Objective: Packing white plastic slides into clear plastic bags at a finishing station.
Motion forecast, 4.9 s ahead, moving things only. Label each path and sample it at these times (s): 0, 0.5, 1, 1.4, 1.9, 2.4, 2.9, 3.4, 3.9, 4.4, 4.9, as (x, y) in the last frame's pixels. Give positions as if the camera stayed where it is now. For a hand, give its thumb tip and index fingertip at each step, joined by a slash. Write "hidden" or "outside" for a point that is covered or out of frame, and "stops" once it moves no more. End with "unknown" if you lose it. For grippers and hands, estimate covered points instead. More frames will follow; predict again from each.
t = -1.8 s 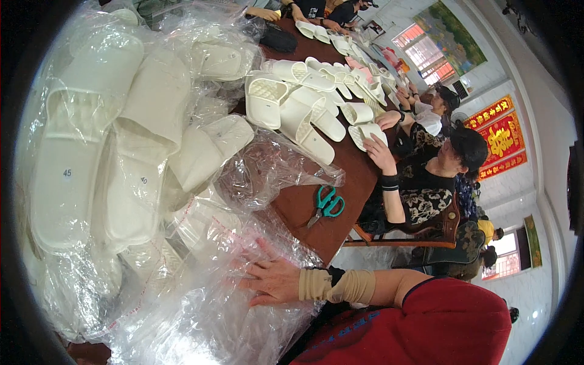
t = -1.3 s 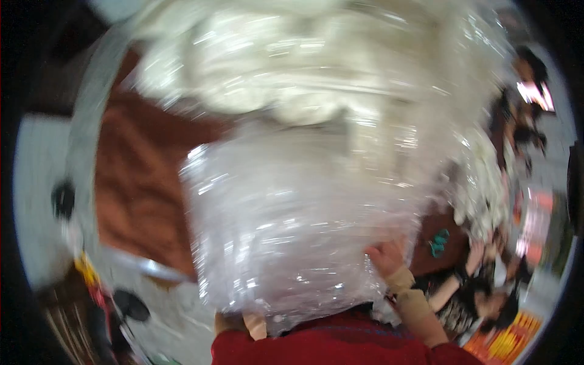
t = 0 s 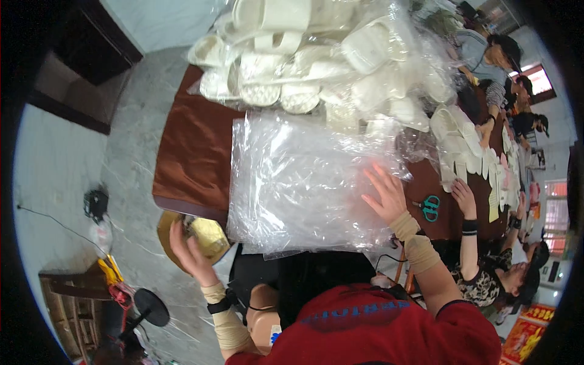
pair of white slides: (381, 130) (381, 130) (405, 123) (473, 158) (369, 161) (337, 164) (307, 176) (306, 179) (306, 178) (306, 192) (304, 188)
clear plastic bag: hidden (392, 139) (426, 122) (488, 130) (391, 155) (386, 146) (332, 195) (333, 197) (341, 196) (341, 196) (349, 202)
left hand: (191, 238)/(178, 225) (279, 181)/(279, 153) (276, 184)/(272, 152) (281, 180)/(279, 147) (277, 179)/(274, 152) (280, 156)/(298, 154) (261, 152)/(264, 151) (258, 157)/(261, 150) (271, 169)/(271, 145) (265, 173)/(270, 162) (279, 178)/(285, 163)
right hand: (367, 196)/(370, 170) (376, 178)/(374, 176) (476, 105)/(471, 110) unknown

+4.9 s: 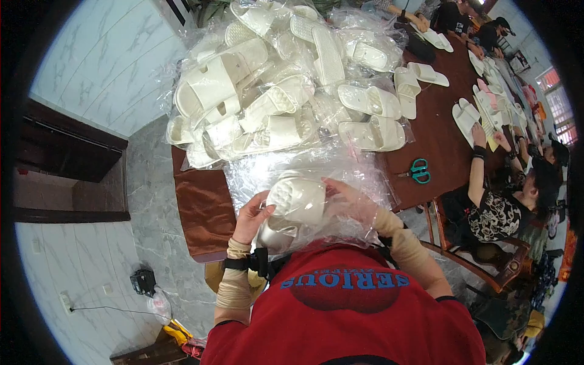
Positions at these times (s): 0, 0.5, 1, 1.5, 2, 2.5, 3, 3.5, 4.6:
pair of white slides: (294, 208) (301, 213) (311, 221) (319, 221) (423, 167) (366, 186) (381, 150) (403, 165) (438, 118)
clear plastic bag: (321, 210) (319, 213) (304, 208) (304, 199) (305, 171) (301, 189) (316, 193) stops
left hand: (274, 208)/(274, 195) (285, 213)/(285, 196) (245, 195)/(247, 197) (241, 172)/(247, 176) (235, 180)/(240, 185) (241, 188)/(242, 189) (256, 200)/(245, 187) (263, 194)/(248, 180) (268, 189)/(252, 175)
right hand: (330, 216)/(324, 190) (322, 218)/(314, 183) (335, 214)/(327, 192) (340, 223)/(330, 190) (443, 176)/(447, 160) (378, 180)/(382, 172) (411, 162)/(411, 140) (418, 159)/(417, 155) (360, 129)/(361, 120)

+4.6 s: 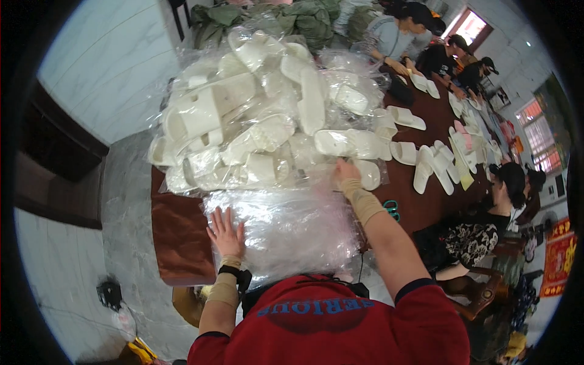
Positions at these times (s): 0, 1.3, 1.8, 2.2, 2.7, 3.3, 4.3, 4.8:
teal-handled scissors: (391, 210) (391, 210) (391, 210) (391, 210) (391, 210) (391, 210) (391, 210) (377, 215)
pair of white slides: (351, 155) (274, 256) (275, 256) (275, 253) (274, 242) (272, 229) (299, 227) (296, 226)
clear plastic bag: (345, 157) (289, 252) (288, 252) (285, 251) (279, 242) (270, 233) stops
right hand: (333, 168)/(335, 159) (334, 235)/(332, 233) (312, 245)/(314, 225) (316, 262)/(308, 236) (313, 244)/(310, 219) (315, 238)/(321, 213) (336, 218)/(338, 206) (384, 220)/(381, 205)

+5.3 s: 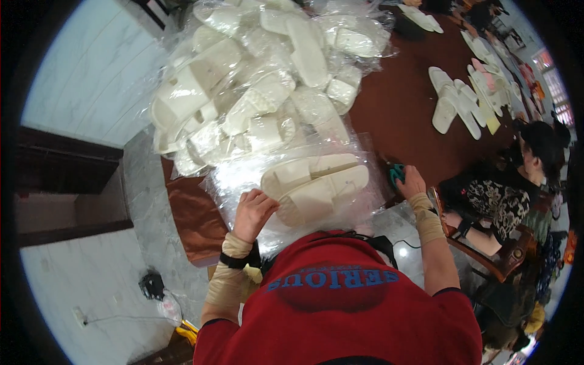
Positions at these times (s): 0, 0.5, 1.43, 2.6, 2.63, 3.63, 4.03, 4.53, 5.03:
teal-handled scissors: (395, 173) (340, 199) (382, 149) (398, 160) stops
pair of white slides: (315, 187) (315, 187) (315, 187) (315, 187) (315, 187) (312, 185) (324, 180) (304, 184) (408, 89)
left hand: (278, 209)/(276, 205) (277, 203)/(276, 198) (172, 227)/(171, 222) (202, 188)/(204, 180) (205, 187)/(207, 179) (267, 191)/(260, 182) (266, 188)/(262, 181) (253, 185)/(256, 180) (276, 210)/(274, 196)
right hand: (398, 181)/(404, 168) (349, 209)/(338, 184) (387, 156)/(383, 136) (268, 269)/(255, 255) (263, 267)/(253, 254) (316, 192)/(323, 185) (383, 211)/(382, 204) (333, 205)/(330, 202) (390, 120)/(383, 108)

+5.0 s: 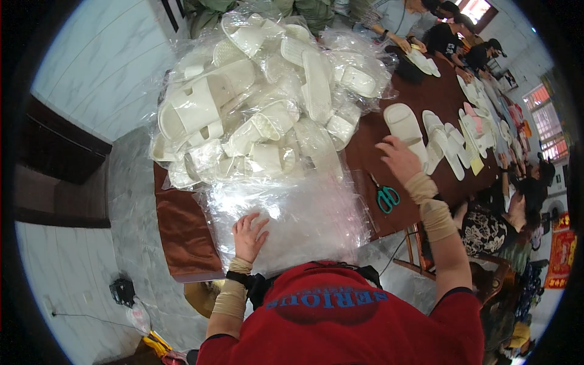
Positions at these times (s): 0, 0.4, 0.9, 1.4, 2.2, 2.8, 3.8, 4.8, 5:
pair of white slides: (405, 132) (417, 141) (417, 141) (417, 141) (417, 141) (417, 141) (417, 141) hidden hidden
pair of white slides: (318, 148) (314, 146) (333, 159) (294, 226) (280, 224) (281, 225) (283, 222) (414, 141) (414, 141)
clear plastic bag: (318, 151) (319, 152) (342, 177) (306, 224) (298, 224) (288, 224) (289, 217) stops
pair of white slides: (311, 77) (311, 77) (311, 77) (311, 77) (311, 77) (311, 77) (311, 77) (329, 125) (325, 130)
clear plastic bag: (311, 80) (311, 80) (311, 80) (311, 80) (311, 80) (311, 80) (311, 80) (329, 132) (322, 136)
left hand: (266, 233)/(267, 220) (267, 232)/(266, 215) (265, 212)/(261, 191) (251, 206)/(254, 197) (236, 213)/(239, 206) (239, 216)/(242, 209) (229, 226)/(212, 212) unknown
right hand: (384, 159)/(380, 147) (336, 150)/(333, 152) (340, 230)/(331, 220) (346, 222)/(344, 216) (328, 215)/(327, 205) (318, 213)/(316, 211) (313, 221)/(313, 222) (365, 135)/(365, 135) (359, 132)/(358, 130)

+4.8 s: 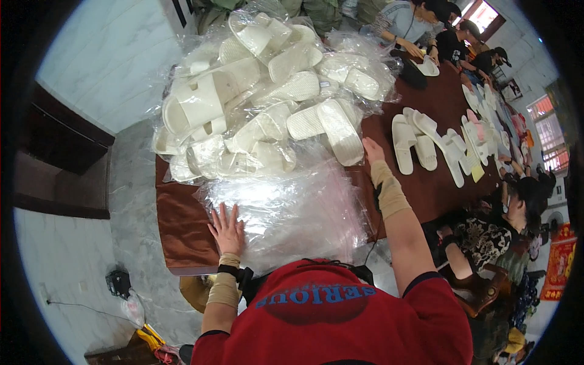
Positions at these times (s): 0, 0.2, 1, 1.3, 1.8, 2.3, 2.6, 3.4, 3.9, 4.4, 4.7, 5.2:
teal-handled scissors: (382, 200) (382, 200) (382, 200) (382, 200) (382, 200) hidden hidden (377, 194) (374, 194) (375, 203) (355, 217) (330, 220)
pair of white slides: (328, 127) (324, 131) (344, 231) (346, 233) (344, 225) (411, 191) (405, 175) (304, 209) stops
clear plastic bag: (328, 134) (321, 137) (297, 215) (294, 214) (292, 214) (285, 205) (277, 208) (284, 215) stops
right hand: (363, 138)/(364, 138) (357, 134)/(357, 132) (267, 249)/(258, 235) (386, 197)/(382, 195) (373, 233)/(373, 223) (445, 200)/(444, 189) (466, 190)/(462, 174) (379, 198)/(381, 187) (378, 201)/(380, 187) (373, 208)/(381, 198) (353, 230)/(356, 207) (333, 231)/(333, 214)

